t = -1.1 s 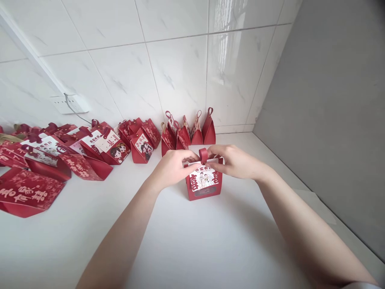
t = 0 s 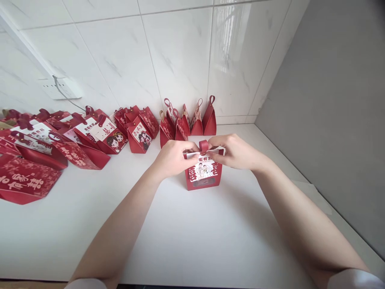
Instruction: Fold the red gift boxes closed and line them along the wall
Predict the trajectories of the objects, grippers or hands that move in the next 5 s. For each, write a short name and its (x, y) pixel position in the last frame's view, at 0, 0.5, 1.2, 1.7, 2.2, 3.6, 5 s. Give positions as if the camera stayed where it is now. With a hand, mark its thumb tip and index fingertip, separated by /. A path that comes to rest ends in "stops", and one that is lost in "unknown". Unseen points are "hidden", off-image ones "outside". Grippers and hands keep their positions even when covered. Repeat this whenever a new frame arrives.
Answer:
left hand: (197, 156)/(198, 158) (210, 157)/(209, 154) (204, 157)/(201, 156) (192, 150)/(196, 150) (195, 153)/(198, 151) (198, 154)/(192, 156) (196, 154)/(195, 157)
right hand: (213, 155)/(209, 159) (217, 154)/(202, 154) (213, 152)/(195, 140) (209, 152)/(195, 143) (211, 151)/(206, 151) (205, 151)/(205, 153) (199, 153)/(198, 156)

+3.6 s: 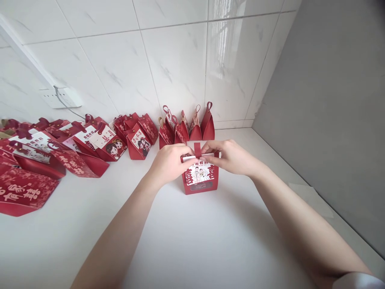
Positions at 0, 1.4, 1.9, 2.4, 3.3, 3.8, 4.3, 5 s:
red gift box with clear window and white cartoon label: (200, 173) (198, 174) (201, 177) (200, 176) (198, 172) (198, 172) (197, 174) (198, 165)

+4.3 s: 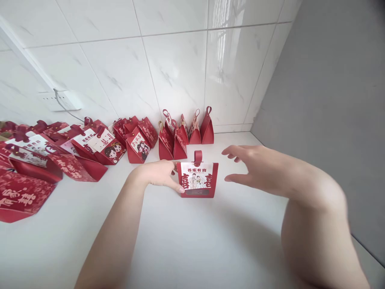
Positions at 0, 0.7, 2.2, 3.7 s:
red gift box with clear window and white cartoon label: (197, 179) (198, 170) (209, 154) (195, 163)
left hand: (185, 190)/(189, 173) (193, 170)/(193, 161) (190, 166)/(196, 158) (183, 169)/(178, 156)
right hand: (225, 174)/(221, 156) (203, 181)/(201, 162) (205, 170)/(201, 166) (211, 169)/(210, 164)

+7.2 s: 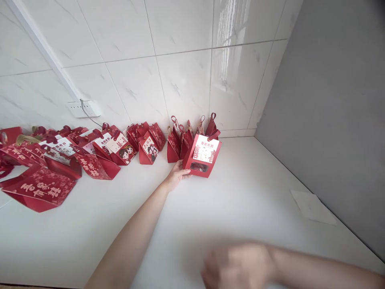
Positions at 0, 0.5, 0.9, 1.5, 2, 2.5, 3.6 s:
red gift box with clear window and white cartoon label: (203, 156) (209, 160) (206, 163) (203, 161) (202, 159) (200, 159) (212, 156)
left hand: (190, 170)/(187, 162) (193, 170)/(197, 162) (194, 167)/(197, 160) (192, 166)/(197, 164) (190, 165)/(196, 164) (189, 164)/(196, 164) (201, 174)/(203, 169)
right hand: outside/(202, 278) (209, 172)/(212, 158) (210, 172)/(213, 158) (214, 170)/(213, 157) (212, 173)/(216, 155) (211, 176)/(215, 159) (227, 159)/(218, 160)

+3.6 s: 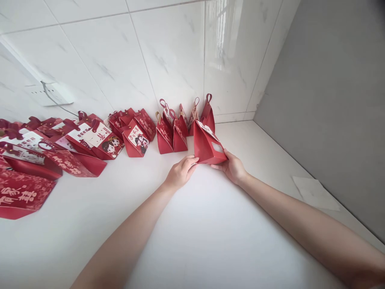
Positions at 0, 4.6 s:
red gift box with clear window and white cartoon label: (208, 145) (205, 155)

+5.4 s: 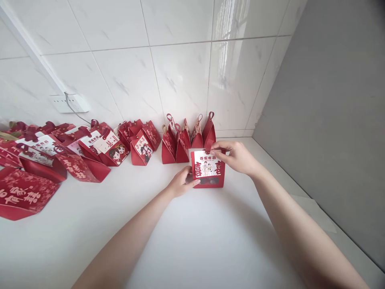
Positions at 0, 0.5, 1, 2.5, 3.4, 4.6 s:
red gift box with clear window and white cartoon label: (208, 169) (207, 167) (200, 161) (198, 163) (198, 160) (201, 166)
left hand: (199, 181)/(199, 168) (197, 175)/(197, 169) (186, 163)/(191, 162) (190, 169)/(199, 161) (183, 162)/(186, 155) (188, 164)/(196, 160)
right hand: (214, 151)/(211, 155) (214, 149)/(219, 139) (213, 170)/(210, 163) (206, 188)/(203, 166) (212, 175)/(218, 157) (211, 175)/(213, 175)

